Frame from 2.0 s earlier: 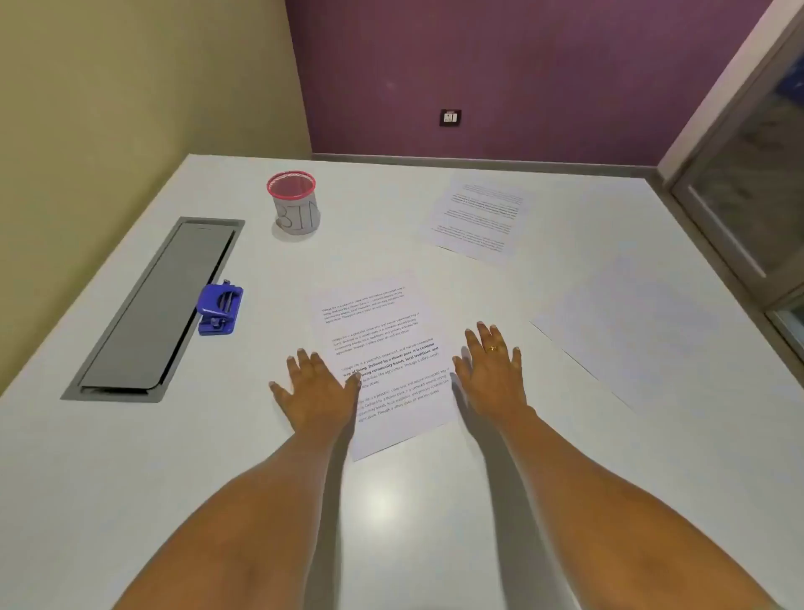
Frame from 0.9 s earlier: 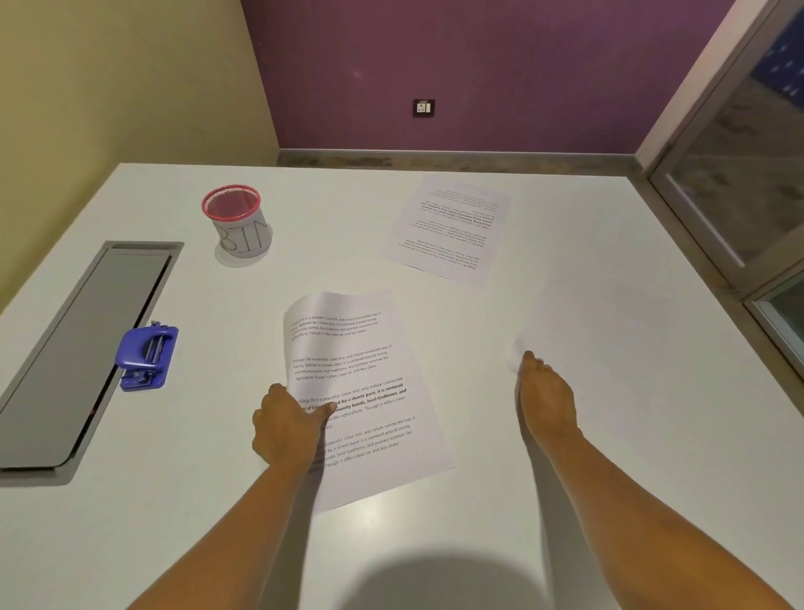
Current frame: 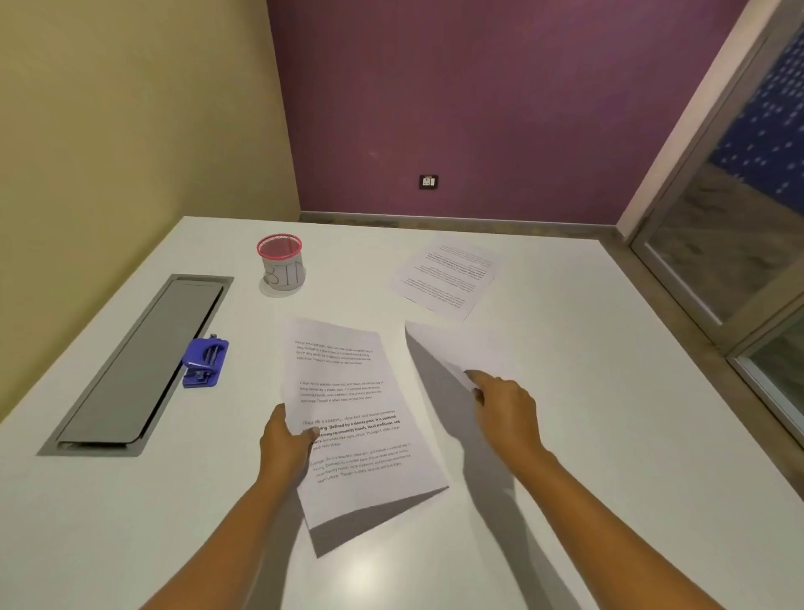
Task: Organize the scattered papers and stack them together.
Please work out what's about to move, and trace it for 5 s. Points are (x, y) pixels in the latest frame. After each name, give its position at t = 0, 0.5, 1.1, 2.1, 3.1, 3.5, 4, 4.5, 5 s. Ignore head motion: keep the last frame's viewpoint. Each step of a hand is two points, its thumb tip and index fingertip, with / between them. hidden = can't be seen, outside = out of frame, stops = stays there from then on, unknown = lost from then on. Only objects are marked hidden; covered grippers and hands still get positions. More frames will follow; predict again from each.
printed paper sheet: (357, 415) (336, 414) (342, 437) (351, 453) (337, 349) (333, 313) (324, 327) (304, 340) (315, 350)
printed paper sheet: (467, 358) (476, 374) (490, 356) (377, 446) (309, 339) (343, 301) (335, 315) (316, 329) (327, 341)
printed paper sheet: (446, 275) (446, 275) (446, 275) (446, 275) (446, 275) (446, 275) (454, 283) (452, 327) (450, 360)
left hand: (315, 431)/(303, 409) (296, 434)/(285, 411) (300, 452)/(300, 428) (328, 451)/(327, 436) (274, 323)/(283, 289) (294, 311)/(282, 289) (288, 330)/(274, 311) (267, 344)/(253, 326) (277, 354)/(266, 336)
right hand: (487, 390)/(464, 365) (551, 389)/(551, 384) (531, 348)/(534, 332) (446, 479)/(452, 471) (464, 404)/(459, 401) (463, 330)/(462, 323) (417, 327)/(430, 333) (437, 342)/(444, 324) (455, 341)/(490, 327)

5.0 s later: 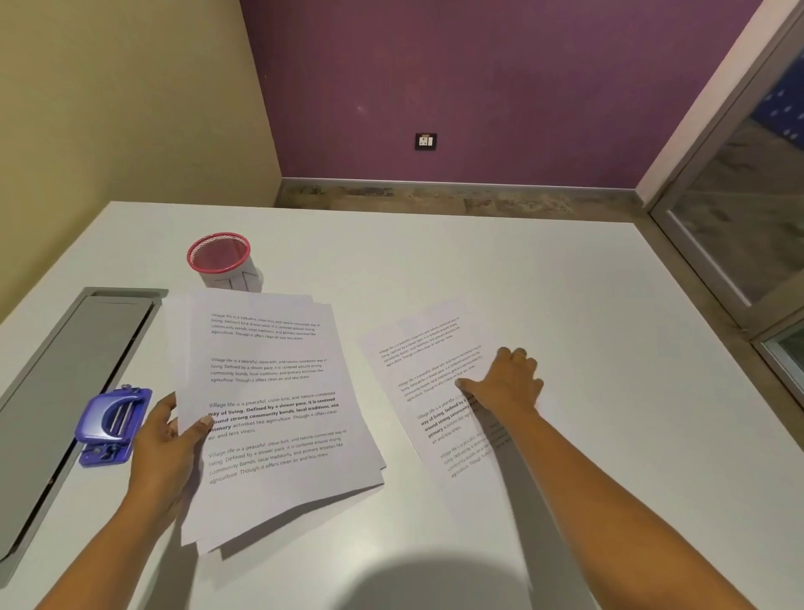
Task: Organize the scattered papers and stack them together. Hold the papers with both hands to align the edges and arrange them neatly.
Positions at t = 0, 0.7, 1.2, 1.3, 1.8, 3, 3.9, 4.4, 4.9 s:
printed paper sheet: (261, 413) (263, 453) (289, 482) (253, 499) outside hidden hidden hidden hidden
printed paper sheet: (274, 409) (277, 443) (288, 470) (245, 476) (225, 493) hidden hidden hidden hidden
printed paper sheet: (450, 400) (478, 406) (393, 340) (365, 347) (369, 430) (359, 403) (378, 392) (373, 401) (369, 399)
left hand: (209, 417)/(196, 389) (203, 459)/(198, 428) (217, 480)/(219, 440) (211, 479)/(219, 442) (211, 484)/(212, 456) (229, 451)/(228, 438) (261, 444)/(262, 418) (251, 442)/(253, 416) (247, 442)/(246, 414)
right hand: (457, 379)/(502, 355) (500, 400)/(517, 382) (382, 359)/(406, 318) (370, 370)/(383, 330) (393, 428)/(427, 406) (453, 424)/(456, 419) (464, 420)/(456, 406) (475, 419)/(467, 411) (478, 418)/(465, 413)

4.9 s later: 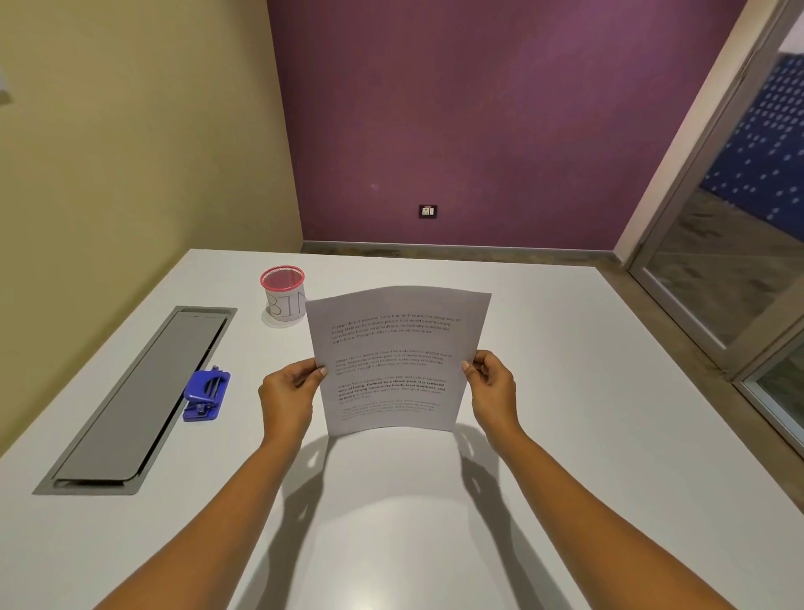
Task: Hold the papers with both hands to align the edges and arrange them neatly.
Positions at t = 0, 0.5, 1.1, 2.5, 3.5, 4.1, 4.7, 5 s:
printed paper sheet: (396, 361) (397, 358) (403, 355) (386, 347) (401, 382) (400, 386) (400, 395) (402, 397)
left hand: (324, 370)/(323, 355) (323, 370)/(323, 355) (327, 370)/(329, 354) (296, 374)/(282, 374) (296, 382)/(295, 367) (299, 392)/(299, 378) (303, 409)/(304, 396) (303, 406)/(306, 393)
right hand: (468, 361)/(460, 358) (466, 358)/(459, 358) (468, 358)/(462, 355) (472, 387)/(470, 370) (494, 386)/(490, 374) (496, 393)/(492, 388) (495, 408)/(494, 397) (500, 411)/(503, 401)

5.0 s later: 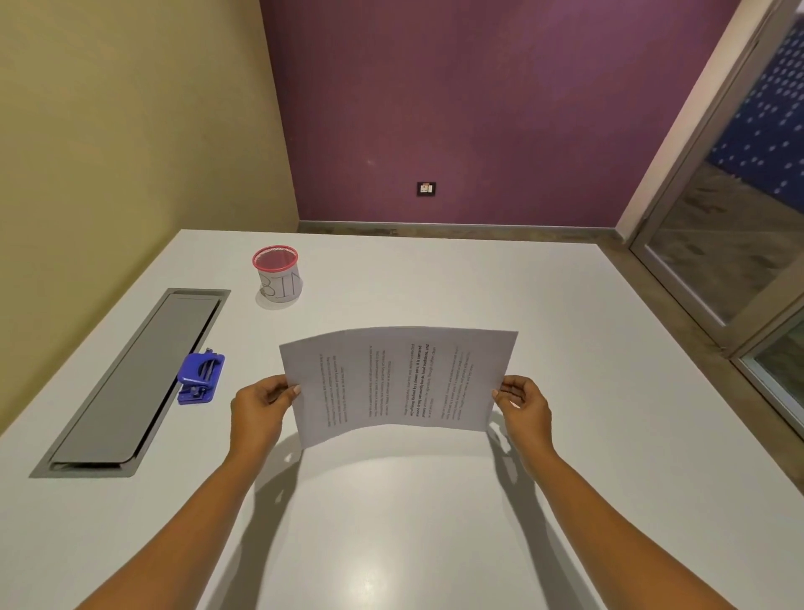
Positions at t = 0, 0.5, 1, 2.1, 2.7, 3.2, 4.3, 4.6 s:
printed paper sheet: (397, 379) (375, 342) (399, 308) (396, 323) (397, 324) (401, 333) (377, 306) (377, 301)
left hand: (297, 388)/(299, 376) (309, 379)/(311, 373) (334, 377)/(322, 378) (319, 330)/(322, 316) (328, 334)/(328, 319) (332, 336)/(331, 321) (329, 345)/(333, 346) (327, 350)/(326, 357)
right hand: (496, 391)/(500, 381) (436, 403)/(436, 416) (442, 349)/(443, 339) (455, 331)/(453, 323) (459, 334)/(455, 331) (459, 336)/(457, 331) (433, 383)/(429, 398) (448, 372)/(446, 370)

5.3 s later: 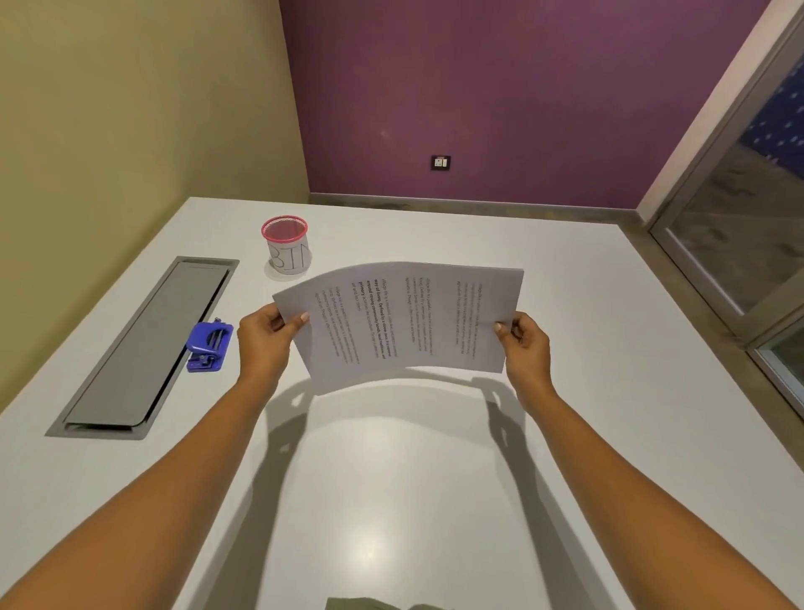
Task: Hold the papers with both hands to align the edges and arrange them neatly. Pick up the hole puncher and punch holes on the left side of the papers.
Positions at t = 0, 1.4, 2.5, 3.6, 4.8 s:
printed paper sheet: (402, 319) (395, 337) (367, 343) (353, 337) (366, 333)
blue hole puncher: (209, 345) (209, 345) (209, 345) (205, 345) (265, 324)
left hand: (305, 314)/(299, 297) (317, 347)/(314, 333) (268, 389)/(259, 376) (202, 332)/(189, 342) (254, 322)/(243, 321)
right hand: (500, 322)/(494, 319) (479, 371)/(486, 364) (426, 366)/(427, 366) (401, 338)/(401, 328) (418, 334)/(417, 324)

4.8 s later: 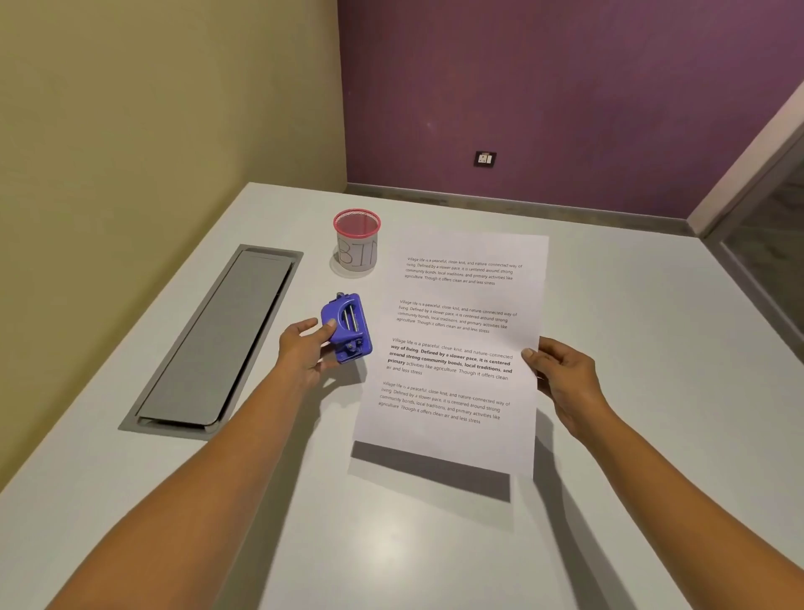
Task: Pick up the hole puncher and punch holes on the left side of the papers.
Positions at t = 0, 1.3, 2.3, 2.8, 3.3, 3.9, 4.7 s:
printed paper sheet: (460, 346) (456, 352) (461, 380) (459, 381) (459, 384) (459, 389) (452, 389)
blue hole puncher: (347, 327) (376, 330) (399, 355) stops
left hand: (338, 325)/(323, 321) (369, 327)/(353, 316) (401, 345)/(382, 340) (400, 347)/(377, 344) (396, 348)/(381, 348) (393, 346)/(387, 355) (394, 346)/(386, 353)
right hand: (523, 353)/(518, 340) (522, 356)/(519, 341) (518, 381)/(515, 372) (516, 383)/(512, 374) (513, 384)/(508, 375) (513, 374)/(516, 368) (457, 356)/(473, 333)

